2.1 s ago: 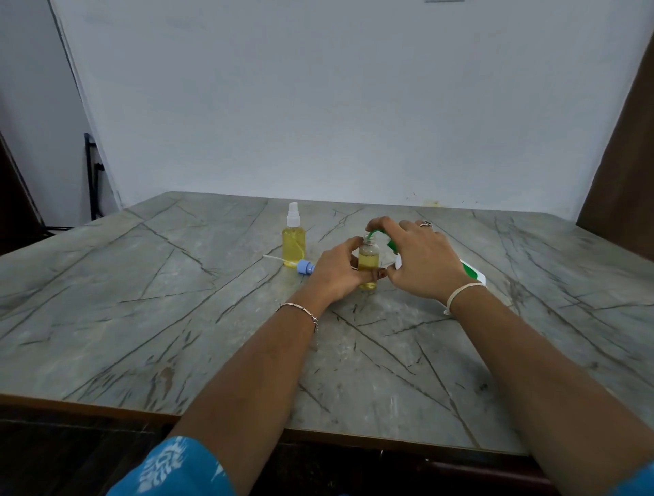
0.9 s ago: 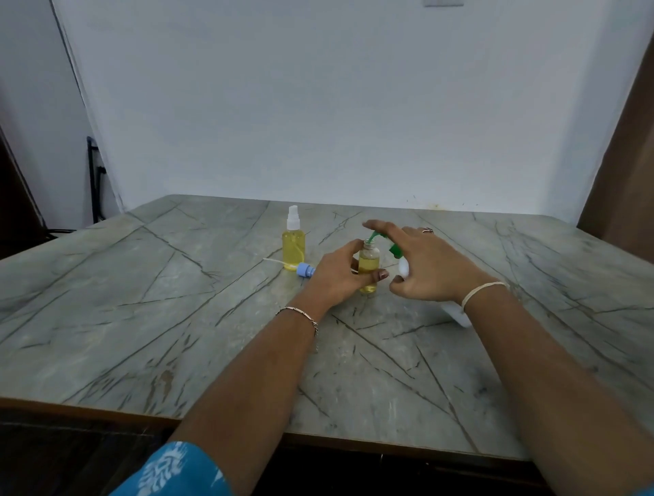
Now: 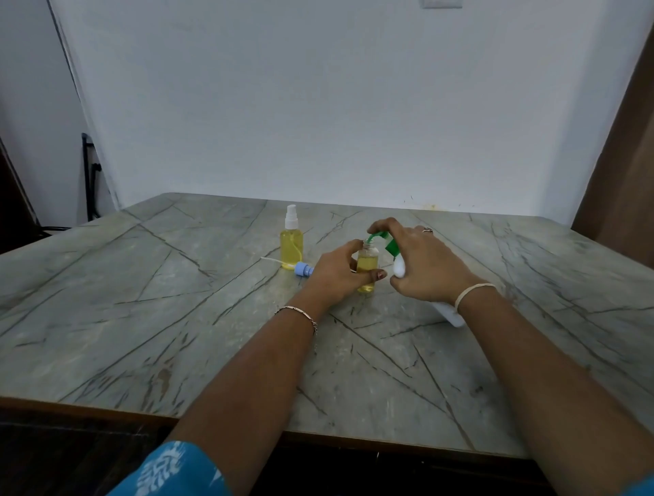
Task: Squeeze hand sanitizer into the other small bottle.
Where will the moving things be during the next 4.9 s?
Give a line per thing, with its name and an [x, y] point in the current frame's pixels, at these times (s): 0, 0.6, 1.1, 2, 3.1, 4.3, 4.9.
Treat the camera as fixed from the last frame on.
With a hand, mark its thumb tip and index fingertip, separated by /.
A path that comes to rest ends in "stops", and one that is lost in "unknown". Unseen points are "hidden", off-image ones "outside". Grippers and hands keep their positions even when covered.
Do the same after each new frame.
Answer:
right hand: [389, 275]/[372, 228] [392, 277]/[369, 210] [388, 272]/[377, 228] stops

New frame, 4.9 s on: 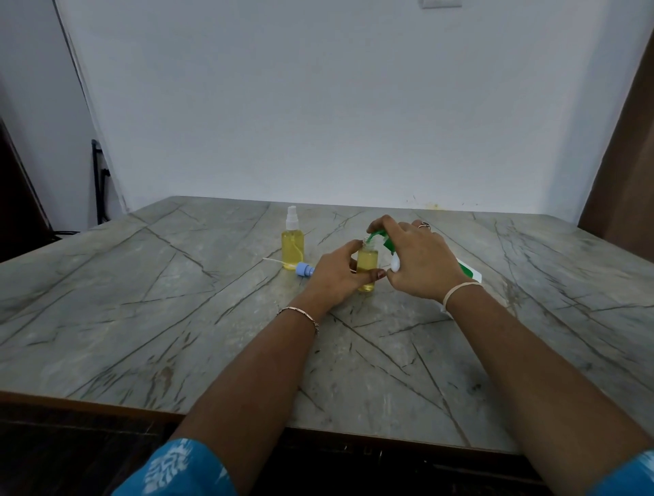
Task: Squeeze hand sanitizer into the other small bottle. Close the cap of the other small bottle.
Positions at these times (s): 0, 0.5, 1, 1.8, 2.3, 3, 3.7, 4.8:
small clear bottle of yellow liquid: [367, 268] [367, 268] [366, 268] [367, 265] [366, 265] [357, 255] [269, 273] [290, 267]
white sanitizer bottle with green pump: [430, 274] [434, 276] [432, 274] [422, 250] [422, 248] [428, 238] [423, 238] [423, 238]
blue spray cap with tube: [304, 270] [304, 270] [304, 270] [304, 270] [304, 270] [304, 270] [305, 270] [343, 223]
left hand: [386, 268]/[369, 243] [386, 268]/[368, 243] [385, 268]/[366, 242] [387, 269]/[368, 239] [385, 274]/[369, 238] [376, 266]/[356, 231] [291, 289]/[271, 266] [307, 280]/[290, 260]
right hand: [386, 270]/[375, 229] [389, 270]/[372, 225] [386, 268]/[372, 224] [405, 227]/[425, 195] [411, 231]/[432, 196] [397, 222]/[405, 189] [296, 273]/[316, 263] [325, 227]/[337, 220]

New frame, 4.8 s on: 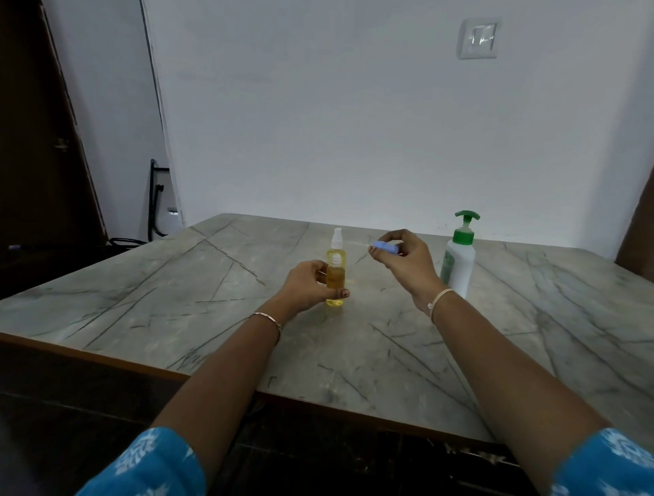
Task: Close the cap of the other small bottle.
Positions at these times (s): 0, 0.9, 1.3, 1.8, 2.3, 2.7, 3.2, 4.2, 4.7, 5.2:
small clear bottle of yellow liquid: [335, 281] [367, 283] stops
blue spray cap with tube: [385, 246] [410, 214] [402, 215] [373, 249] [371, 255] stops
left hand: [350, 294]/[334, 276] [378, 294]/[368, 276] [378, 295]/[367, 275] [386, 294]/[370, 275] [381, 292]/[370, 276] [380, 291]/[368, 270] [381, 291]/[365, 270] [381, 291]/[372, 274] [381, 290]/[370, 272] [380, 291]/[365, 272]
right hand: [369, 249]/[380, 243] [404, 216]/[406, 203] [398, 218]/[401, 203] [372, 253]/[370, 243] [372, 261]/[366, 253] [362, 255]/[369, 249] [379, 252]/[369, 245] [360, 260]/[362, 253] [367, 256]/[372, 246] [361, 273]/[373, 254]

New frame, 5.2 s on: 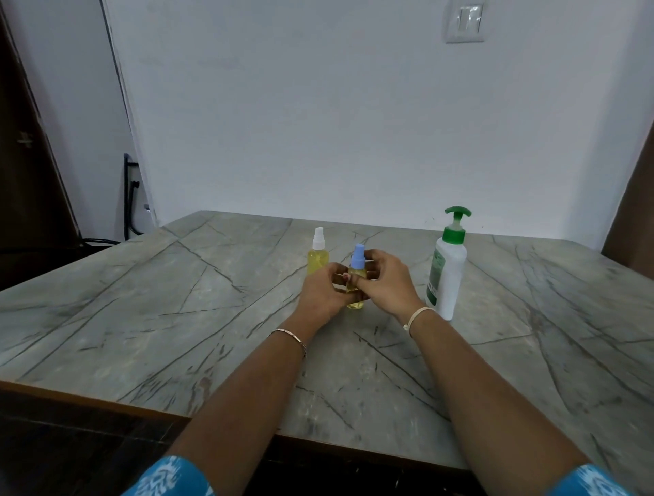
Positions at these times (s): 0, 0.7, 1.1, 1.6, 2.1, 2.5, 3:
small clear bottle of yellow liquid: [356, 286] [359, 271] stops
white sanitizer bottle with green pump: [448, 270] [448, 270] [448, 270] [448, 270] [443, 270] [416, 256] [417, 257]
blue spray cap with tube: [358, 257] [361, 243] stops
left hand: [366, 295]/[350, 275] [353, 293]/[342, 276] [356, 295]/[347, 279] [366, 305]/[362, 297] [354, 302]/[350, 293] [356, 296]/[352, 288] [354, 295]/[354, 286]
right hand: [346, 276]/[358, 254] [352, 258]/[364, 240] [351, 269]/[371, 240] [410, 276]/[422, 276] [417, 281]/[444, 268] [412, 283]/[408, 265] [433, 297]/[415, 273]

